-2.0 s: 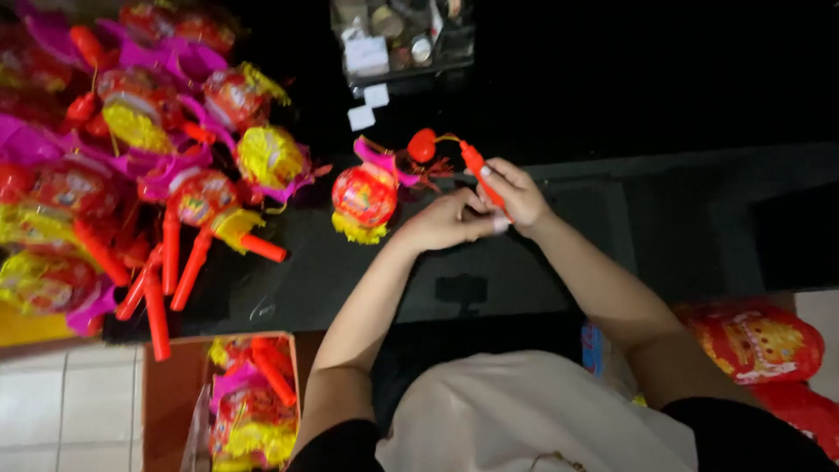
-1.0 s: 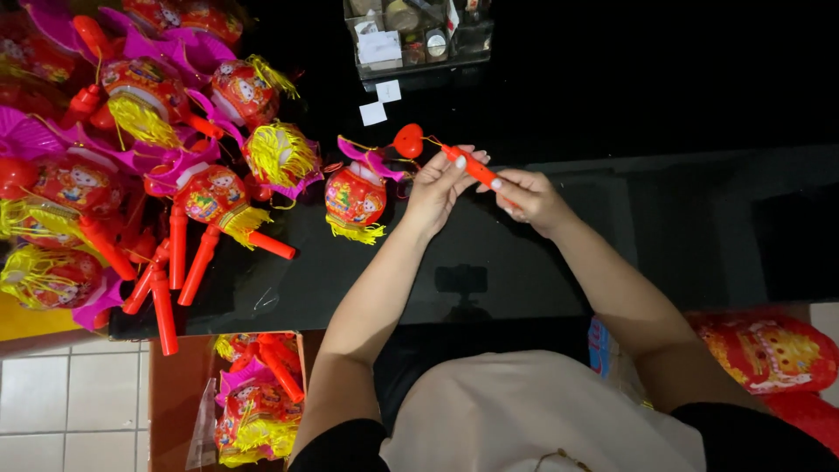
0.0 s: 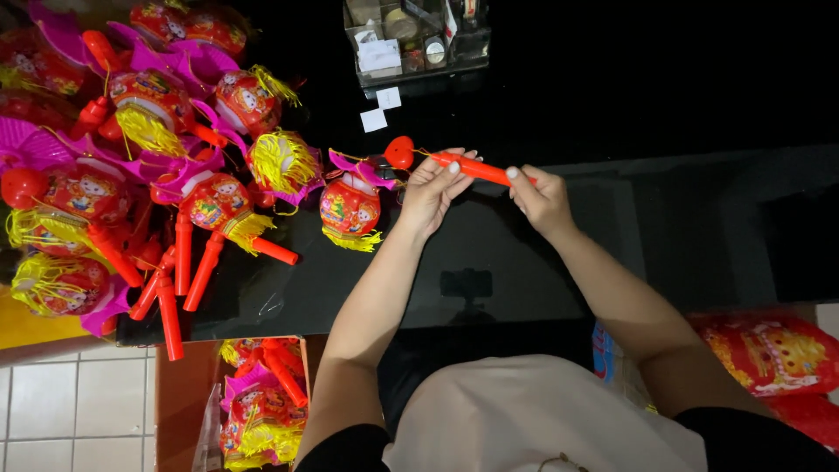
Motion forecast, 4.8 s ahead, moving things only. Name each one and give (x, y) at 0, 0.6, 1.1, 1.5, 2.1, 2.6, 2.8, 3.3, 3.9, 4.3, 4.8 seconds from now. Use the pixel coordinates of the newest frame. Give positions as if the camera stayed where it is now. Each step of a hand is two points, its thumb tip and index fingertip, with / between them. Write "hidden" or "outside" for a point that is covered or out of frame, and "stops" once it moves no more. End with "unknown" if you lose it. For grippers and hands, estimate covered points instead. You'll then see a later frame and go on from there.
red plastic handle tube: (488, 172) (489, 171) (485, 171) (486, 176) (469, 201) (477, 222) (476, 214) (500, 183) (505, 189) (533, 183) (475, 192)
left hand: (459, 162)/(463, 147) (450, 154)/(457, 146) (441, 148)/(458, 144) (448, 154)/(458, 143) (433, 144)/(449, 148) (444, 152)/(463, 151) (462, 157)/(476, 160) (486, 175)/(493, 187) (491, 182)/(494, 195) (471, 162)/(487, 172) (460, 153)/(474, 154)
right hand: (512, 172)/(511, 199) (504, 181)/(506, 185) (495, 187)/(503, 170) (489, 188)/(489, 173) (474, 213)/(469, 206) (476, 230)/(477, 212) (472, 220)/(474, 198) (522, 166)/(508, 154) (533, 175)/(517, 159) (560, 151)/(533, 151) (461, 203)/(460, 168)

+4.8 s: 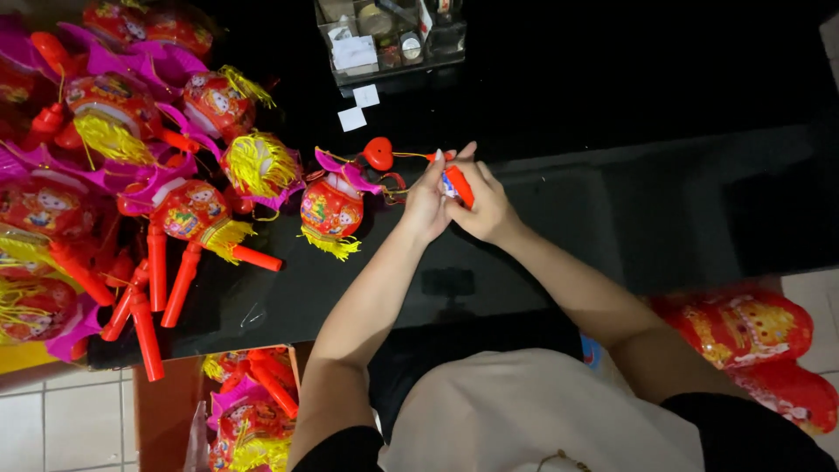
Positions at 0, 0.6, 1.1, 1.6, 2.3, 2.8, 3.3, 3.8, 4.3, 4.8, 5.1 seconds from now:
red plastic handle tube: (460, 187) (448, 127) (473, 163) (459, 171) (450, 177) (451, 170) (445, 169) (441, 171) (442, 170) (443, 170) (448, 174)
blue and white AA battery: (448, 185) (455, 152) (460, 123) stops
left hand: (444, 150)/(458, 150) (424, 146)/(423, 137) (435, 156)/(437, 147) (417, 147)/(421, 142) (412, 151)/(414, 134) (412, 149)/(408, 128) (421, 152)/(417, 133) (424, 153)/(420, 134) stops
right hand: (447, 199)/(444, 165) (452, 142)/(452, 115) (464, 163)/(461, 147) (458, 180)/(463, 172) (451, 182)/(460, 177) (455, 177)/(459, 166) (456, 178)/(457, 183) (449, 179)/(449, 193) (450, 180)/(449, 185) (452, 177)/(452, 181) (443, 188)/(458, 169)

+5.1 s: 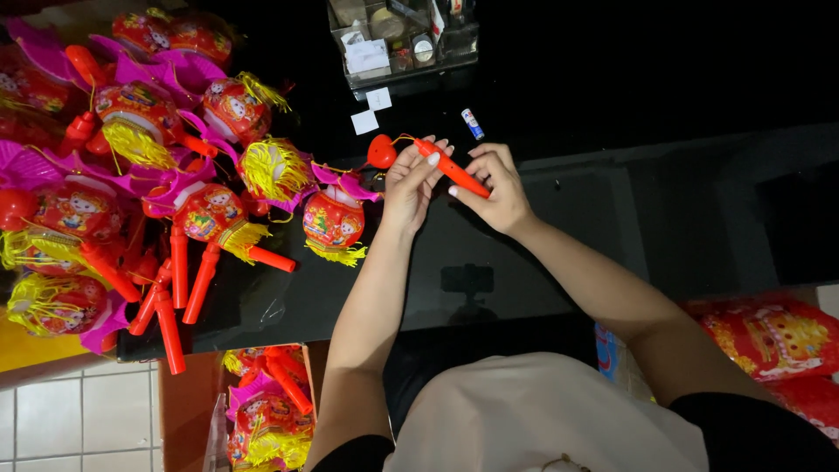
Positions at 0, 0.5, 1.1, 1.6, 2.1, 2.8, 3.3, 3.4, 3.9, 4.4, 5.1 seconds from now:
red toy lantern with pink top and yellow tassel: (333, 220) (333, 220) (333, 220) (333, 220) (333, 220) (333, 220) (365, 196) (400, 192) (464, 263) (434, 263) (223, 396)
red plastic handle tube: (459, 176) (457, 175) (452, 174) (455, 180) (456, 183) (463, 188) (449, 252) (453, 286) (415, 255) (430, 319) (195, 460)
left hand: (437, 158)/(433, 139) (437, 159)/(433, 139) (437, 158)/(433, 138) (437, 158)/(434, 140) (438, 159)/(435, 140) (439, 165)/(438, 142) (482, 216)/(499, 191) (506, 246)/(527, 217) (429, 227)/(428, 197) (406, 260)/(412, 244) (210, 430)/(171, 445)
right hand: (453, 189)/(468, 170) (454, 189)/(466, 173) (459, 181)/(462, 177) (456, 186)/(459, 181) (456, 187)/(458, 184) (465, 184)/(457, 195) (453, 206)/(463, 143) (474, 215)/(465, 140) (459, 200)/(450, 170) (443, 186)/(425, 187) (251, 386)/(229, 357)

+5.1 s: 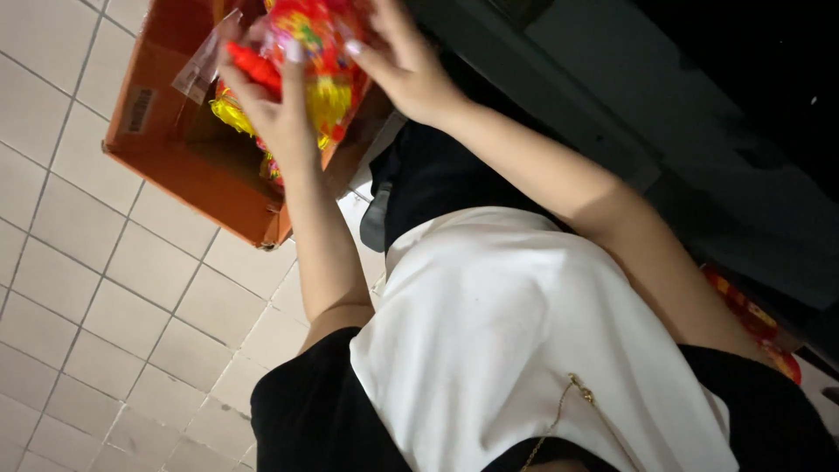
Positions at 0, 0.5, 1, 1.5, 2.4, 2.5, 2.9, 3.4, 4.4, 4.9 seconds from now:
red toy lantern with pink top and yellow tassel: (312, 29) (286, 40) (279, 65) stops
red toy lantern with pink top and handle: hidden hidden hidden hidden (821, 39) (805, 64) outside outside (703, 109) (635, 83)
left hand: (293, 49)/(239, 26) (272, 30)/(219, 14) unknown
right hand: (350, 47)/outside (326, 78)/(323, 10) (604, 56)/(616, 27) (706, 68)/(745, 44) outside outside outside outside/(831, 15) outside outside

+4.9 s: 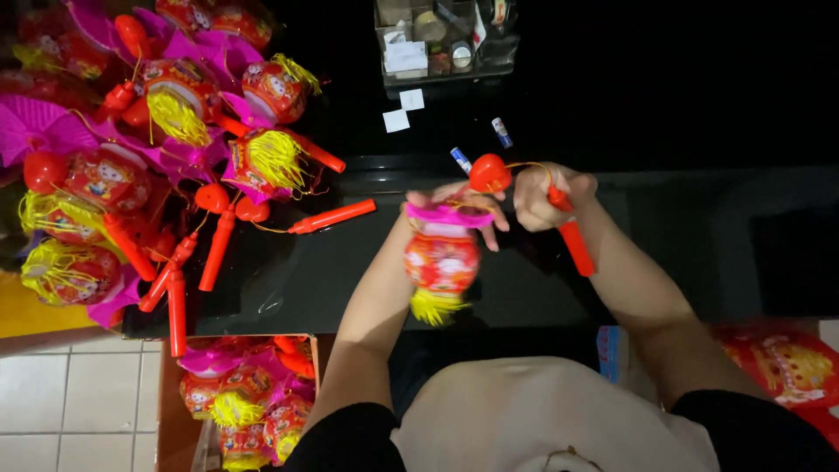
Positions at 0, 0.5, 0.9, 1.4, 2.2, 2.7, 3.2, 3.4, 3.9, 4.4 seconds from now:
red toy lantern with pink top and handle: (442, 260) (427, 197) (447, 210) (455, 236) (507, 255) (515, 258) (442, 190) (437, 199) (464, 212) (479, 203)
left hand: (406, 201)/(506, 196) (404, 143)/(463, 110) (452, 146)/(470, 137) (445, 179)/(469, 166) (470, 208)/(470, 213) (463, 242)/(518, 192) (367, 141)/(464, 131) (387, 179)/(458, 135) (437, 199)/(478, 147) (461, 207)/(483, 162)
right hand: (599, 173)/(572, 223) (539, 193)/(511, 157) (542, 163)/(522, 151) (571, 162)/(546, 137) (613, 198)/(572, 213) (543, 156)/(511, 123) (552, 150)/(531, 150) (534, 166)/(514, 161) (534, 170)/(509, 164) (537, 170)/(518, 167)

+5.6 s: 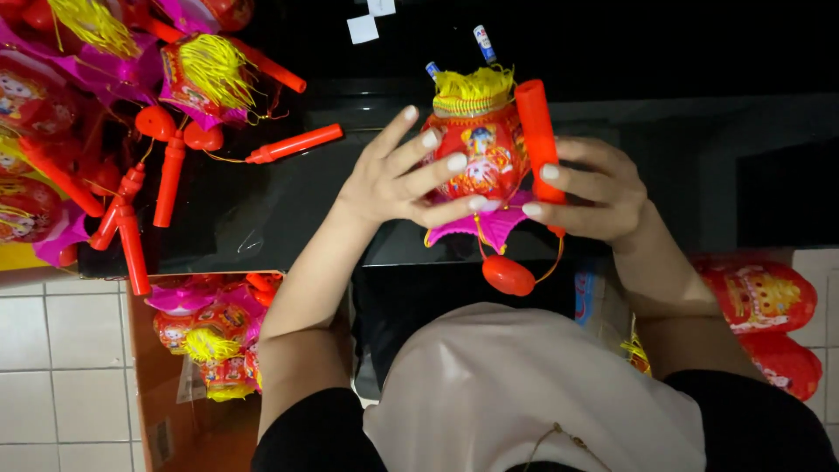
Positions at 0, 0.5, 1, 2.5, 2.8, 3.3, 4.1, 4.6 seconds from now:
red toy lantern with pink top and handle: (475, 157) (478, 127) (468, 130) (465, 104) (468, 110) (466, 105) (365, 101) (356, 106)
left hand: (479, 186)/(487, 211) (458, 152)/(470, 77) (433, 124)/(456, 108) (437, 125)/(449, 80) (428, 109)/(446, 78) (438, 104)/(446, 80) (382, 110)/(361, 81) (495, 154)/(475, 137)
right hand: (560, 234)/(529, 216) (554, 71)/(528, 63) (497, 90)/(490, 69) (502, 107)/(476, 68) (502, 122)/(479, 97) (478, 126)/(481, 73) (492, 93)/(498, 59) (495, 87)/(487, 85)

